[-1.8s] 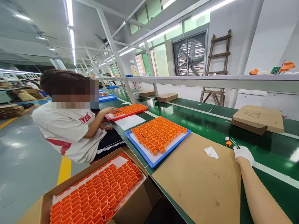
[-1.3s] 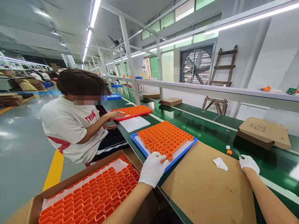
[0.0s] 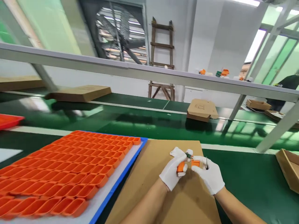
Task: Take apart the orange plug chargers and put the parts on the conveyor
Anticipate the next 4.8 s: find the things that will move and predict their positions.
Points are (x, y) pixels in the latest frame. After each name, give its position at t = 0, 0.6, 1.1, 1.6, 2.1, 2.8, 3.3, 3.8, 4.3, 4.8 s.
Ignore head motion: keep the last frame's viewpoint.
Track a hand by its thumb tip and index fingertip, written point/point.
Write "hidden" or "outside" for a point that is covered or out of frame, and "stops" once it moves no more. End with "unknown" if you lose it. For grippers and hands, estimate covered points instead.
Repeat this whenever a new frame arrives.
orange charger shell: (181, 167) (182, 176) (183, 184) (181, 178) (180, 179) (179, 169) (180, 169) (181, 178) (180, 177) (183, 180)
circuit board with orange plug cap: (192, 159) (193, 193) (194, 207) (184, 201) (188, 196) (195, 190) (194, 191) (194, 193) (194, 193) (196, 195)
metal tweezers: (207, 164) (207, 182) (211, 182) (207, 178) (209, 171) (210, 172) (207, 172) (205, 178) (206, 183) (209, 180)
left hand: (189, 155)/(189, 157) (195, 180)/(192, 176) (198, 186)/(195, 181) (191, 166)/(196, 166) (194, 179)/(194, 166) (188, 168)/(184, 159) (187, 172)/(185, 157) (193, 174)/(191, 171) (194, 173)/(191, 172) (190, 182)/(187, 167)
right hand: (193, 167)/(193, 160) (195, 181)/(196, 162) (196, 177)/(193, 172) (193, 182)/(192, 167) (194, 172)/(189, 171) (195, 176)/(195, 170) (194, 175)/(197, 176) (192, 175)/(191, 177) (198, 180)/(193, 168) (201, 176)/(196, 174)

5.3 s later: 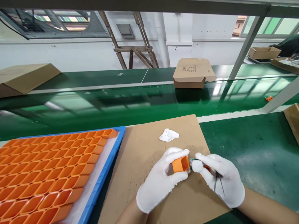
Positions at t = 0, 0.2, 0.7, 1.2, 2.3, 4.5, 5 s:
orange charger shell: (181, 164) (182, 167) (182, 169) (184, 170) (188, 168) hidden (194, 170)
circuit board with orange plug cap: (197, 166) (196, 167) (195, 168) (195, 169) (194, 166) (198, 196) (199, 187)
metal tweezers: (218, 180) (217, 183) (211, 186) (209, 188) (200, 195) (216, 176) (203, 179)
left hand: (186, 173)/(189, 154) (189, 178)/(190, 157) (189, 178)/(190, 159) (191, 178)/(192, 159) (195, 174)/(194, 157) unknown
right hand: (203, 165)/(196, 154) (203, 167)/(194, 155) (202, 168)/(194, 155) (201, 168)/(194, 157) (202, 173)/(192, 157) (196, 190)/(200, 198) (190, 168)/(188, 182)

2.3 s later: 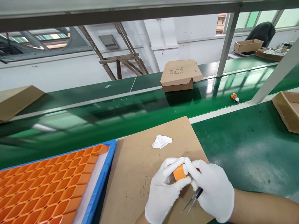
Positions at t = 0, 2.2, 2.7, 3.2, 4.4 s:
orange charger shell: (180, 173) hidden (187, 174) (183, 172) (183, 180)
circuit board with orange plug cap: (187, 170) (189, 201) (192, 191) (192, 181) (190, 182)
metal tweezers: (194, 198) (206, 178) (196, 182) (201, 168) (210, 160)
right hand: (195, 175)/(184, 161) (186, 195)/(192, 203) (181, 173)/(181, 188) (183, 169)/(189, 177) (191, 180)/(189, 173)

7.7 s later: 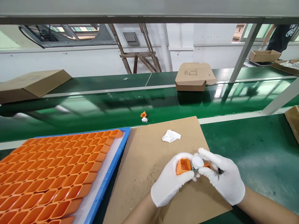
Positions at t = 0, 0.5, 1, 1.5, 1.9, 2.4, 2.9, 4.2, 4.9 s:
orange charger shell: (184, 166) (182, 164) (187, 165) (187, 169) (187, 169) (192, 176) (188, 167) stops
circuit board with orange plug cap: (199, 164) (205, 159) (204, 167) (197, 169) (196, 170) (202, 170) (203, 169) (199, 168) (198, 166)
metal tweezers: (220, 172) (226, 171) (227, 183) (221, 188) (219, 192) (223, 190) (227, 193) (211, 195) (220, 202)
left hand: (196, 172)/(193, 162) (186, 174)/(188, 156) (188, 170)/(190, 159) (193, 179)/(191, 162) (193, 178)/(191, 162) (194, 181)/(201, 162) (188, 173)/(190, 160) (196, 176)/(193, 161) (197, 179)/(191, 159)
right hand: (203, 166)/(200, 150) (206, 164)/(206, 152) (205, 172)/(205, 159) (204, 175)/(201, 164) (202, 175)/(200, 162) (206, 172)/(206, 162) (210, 174)/(208, 161) (204, 167)/(197, 173) (206, 173)/(198, 165)

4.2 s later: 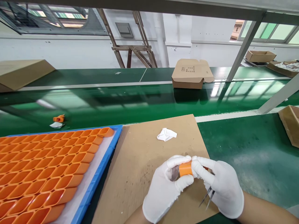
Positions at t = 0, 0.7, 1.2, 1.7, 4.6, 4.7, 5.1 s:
orange charger shell: (186, 169) (186, 169) (186, 170) (191, 175) hidden (141, 206) (138, 221)
circuit board with orange plug cap: (196, 169) (195, 167) (194, 169) (197, 171) hidden (151, 177) (151, 190)
metal tweezers: (208, 196) (218, 204) (214, 201) (228, 195) hidden hidden hidden
left hand: (193, 177)/(190, 161) (194, 180)/(188, 159) (194, 181)/(187, 161) (195, 187)/(188, 167) unknown
right hand: (201, 167)/(193, 174) (204, 174)/(195, 165) (198, 179)/(190, 167) (208, 171)/(207, 159) (185, 165)/(183, 160) (189, 165)/(182, 162) (192, 164)/(184, 158)

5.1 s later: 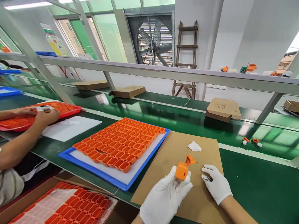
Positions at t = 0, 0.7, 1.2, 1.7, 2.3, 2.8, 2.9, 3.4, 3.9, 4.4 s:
orange charger shell: (182, 171) (205, 166) (204, 173) (205, 168) (204, 166) (206, 173) (206, 173) (206, 172) (205, 168) (206, 173)
circuit board with orange plug cap: (190, 161) (209, 162) (212, 172) (210, 168) (209, 166) (210, 173) (210, 173) (210, 173) (210, 170) (211, 175)
metal tweezers: hidden hidden (221, 173) (239, 170) (226, 179) (226, 177) (226, 173) (235, 176) (236, 181) (230, 180)
left hand: (175, 168)/(181, 168) (207, 171)/(207, 161) (206, 176)/(211, 167) (207, 173)/(208, 163) (207, 171)/(208, 162) (208, 180)/(211, 168) (208, 180)/(212, 168) (207, 179)/(210, 166) (208, 176)/(209, 164) (209, 180)/(212, 170)
right hand: (208, 178)/(202, 170) (217, 170)/(215, 163) (207, 173)/(209, 171) (236, 162)/(224, 157) (215, 180)/(216, 172) (213, 173)/(213, 172) (216, 171)/(215, 172) (222, 174)/(224, 169) (224, 177)/(225, 171) (223, 174)/(218, 161)

